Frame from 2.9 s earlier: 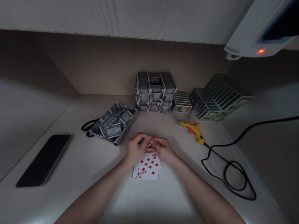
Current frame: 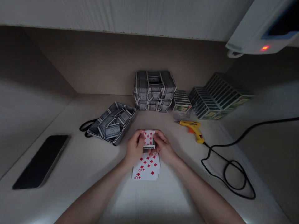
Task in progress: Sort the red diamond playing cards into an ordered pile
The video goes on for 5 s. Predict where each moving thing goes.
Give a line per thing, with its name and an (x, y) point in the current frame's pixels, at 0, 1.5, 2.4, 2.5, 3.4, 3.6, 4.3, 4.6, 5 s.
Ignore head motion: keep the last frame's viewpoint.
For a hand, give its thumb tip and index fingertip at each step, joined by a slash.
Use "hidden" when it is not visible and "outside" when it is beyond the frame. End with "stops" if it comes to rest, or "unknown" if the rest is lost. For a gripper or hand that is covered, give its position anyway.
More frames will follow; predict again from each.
folded pair of playing cards: (149, 139) (150, 147) (149, 142) (149, 142) (149, 143) stops
left hand: (143, 135)/(146, 135) (142, 139)/(147, 141) (151, 139)/(149, 139) (151, 138)/(150, 138) (150, 138)/(150, 140) (150, 139)/(150, 140) (148, 138)/(149, 140) stops
right hand: (153, 135)/(151, 134) (152, 139)/(148, 147) (154, 136)/(152, 146) (154, 137)/(152, 145) (154, 140)/(151, 146) (153, 140)/(151, 147) (153, 140)/(153, 149) (152, 140)/(150, 147) (150, 140)/(146, 145)

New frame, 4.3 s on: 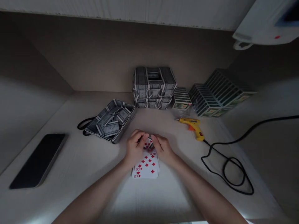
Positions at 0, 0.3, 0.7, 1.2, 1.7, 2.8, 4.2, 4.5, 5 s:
folded pair of playing cards: (149, 142) (149, 143) (149, 143) (148, 142) (147, 140) (151, 144) (148, 139) (149, 135) (149, 133)
left hand: (147, 136)/(148, 139) (146, 135)/(147, 138) (146, 136)/(147, 139) (145, 134)/(145, 139) (146, 135)/(146, 138) (149, 135)/(145, 144) (146, 135)/(144, 141) (146, 133)/(144, 129) (142, 132)/(143, 125)
right hand: (152, 138)/(152, 147) (151, 138)/(149, 145) (149, 138)/(145, 144) (150, 138)/(148, 145) (149, 138)/(147, 144) (154, 136)/(155, 142) (150, 139)/(148, 143) (153, 135)/(152, 139) (153, 135)/(153, 138)

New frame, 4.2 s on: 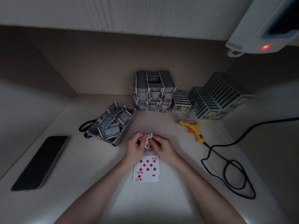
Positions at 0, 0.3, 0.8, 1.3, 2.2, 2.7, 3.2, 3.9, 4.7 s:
folded pair of playing cards: (148, 141) (149, 137) (149, 136) (151, 142) (157, 136) (160, 131) (156, 134) (152, 139) (151, 139)
left hand: (147, 137)/(144, 143) (147, 135)/(145, 131) (142, 134)/(143, 127) (146, 138)/(150, 134) (138, 131)/(138, 131) (144, 135)/(142, 133) (153, 143)/(149, 143) (149, 147)/(148, 150) (148, 147)/(147, 152)
right hand: (150, 142)/(148, 145) (153, 137)/(152, 141) (153, 138)/(153, 141) (152, 142)/(151, 140) (162, 132)/(156, 134) (168, 128)/(158, 129) (162, 129)/(157, 132) (155, 137)/(154, 133) (153, 136)/(152, 135)

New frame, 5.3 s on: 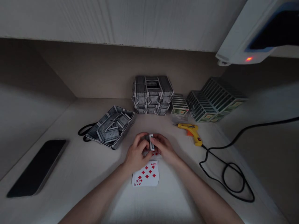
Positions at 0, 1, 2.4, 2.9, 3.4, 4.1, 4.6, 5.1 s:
folded pair of playing cards: (150, 142) (151, 142) (153, 139) (156, 138) (154, 140) (151, 133) (150, 136) (150, 138)
left hand: (149, 151)/(148, 151) (154, 151)/(151, 134) (152, 150)/(150, 137) (154, 151)/(149, 135) (147, 145)/(150, 135) (147, 143)/(141, 129) (147, 145)/(146, 131) (148, 145)/(147, 132)
right hand: (152, 140)/(151, 137) (152, 141)/(152, 135) (151, 145)/(151, 139) (151, 145)/(158, 134) (149, 149)/(159, 134) (159, 136)/(160, 126) (155, 139)/(151, 137) (154, 140)/(152, 135)

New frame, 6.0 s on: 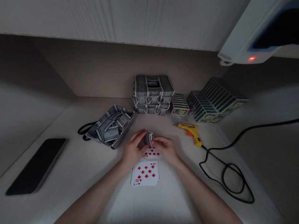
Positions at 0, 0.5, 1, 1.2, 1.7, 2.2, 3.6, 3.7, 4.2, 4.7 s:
folded pair of playing cards: (149, 139) (149, 140) (150, 138) (150, 139) (148, 137) (151, 145) (154, 132) stops
nine of diamonds card: (152, 153) (152, 153) (152, 153) (152, 153) (152, 153) (152, 153) (152, 151) (151, 149) (150, 142) (155, 134)
left hand: (146, 145)/(148, 132) (146, 146)/(149, 134) (146, 145)/(148, 132) (147, 146)/(148, 132) (148, 142)/(146, 135) (149, 145)/(147, 147) (154, 158)/(150, 145) (152, 155)/(148, 143) (142, 141)/(144, 138) (150, 181)/(155, 155)
right hand: (152, 143)/(151, 142) (153, 142)/(153, 147) (150, 144)/(149, 135) (151, 144)/(148, 136) (153, 140)/(152, 140) (155, 137)/(155, 150) (164, 133)/(162, 132) (161, 135)/(160, 133) (157, 137)/(157, 139) (163, 131)/(162, 134)

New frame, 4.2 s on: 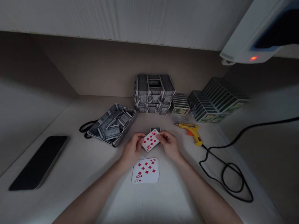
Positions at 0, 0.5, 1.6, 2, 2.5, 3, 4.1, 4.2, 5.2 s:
nine of diamonds card: (151, 140) (155, 133) (153, 132) (152, 137) (153, 137) (155, 137) (149, 138) stops
eight of diamonds card: (147, 169) (149, 168) (143, 143) (141, 139) (143, 141) (146, 140) (149, 137) stops
left hand: (143, 140)/(144, 137) (151, 179)/(155, 153) (143, 137)/(141, 145) (138, 134)/(136, 134) (144, 137)/(138, 129) (143, 136)/(142, 133) (145, 138)/(145, 136) (146, 138)/(145, 136) (141, 136)/(143, 135)
right hand: (157, 135)/(157, 138) (164, 130)/(162, 133) (159, 134)/(159, 133) (153, 140)/(152, 139) (150, 141)/(150, 140) (153, 137)/(152, 141) (155, 136)/(154, 141) stops

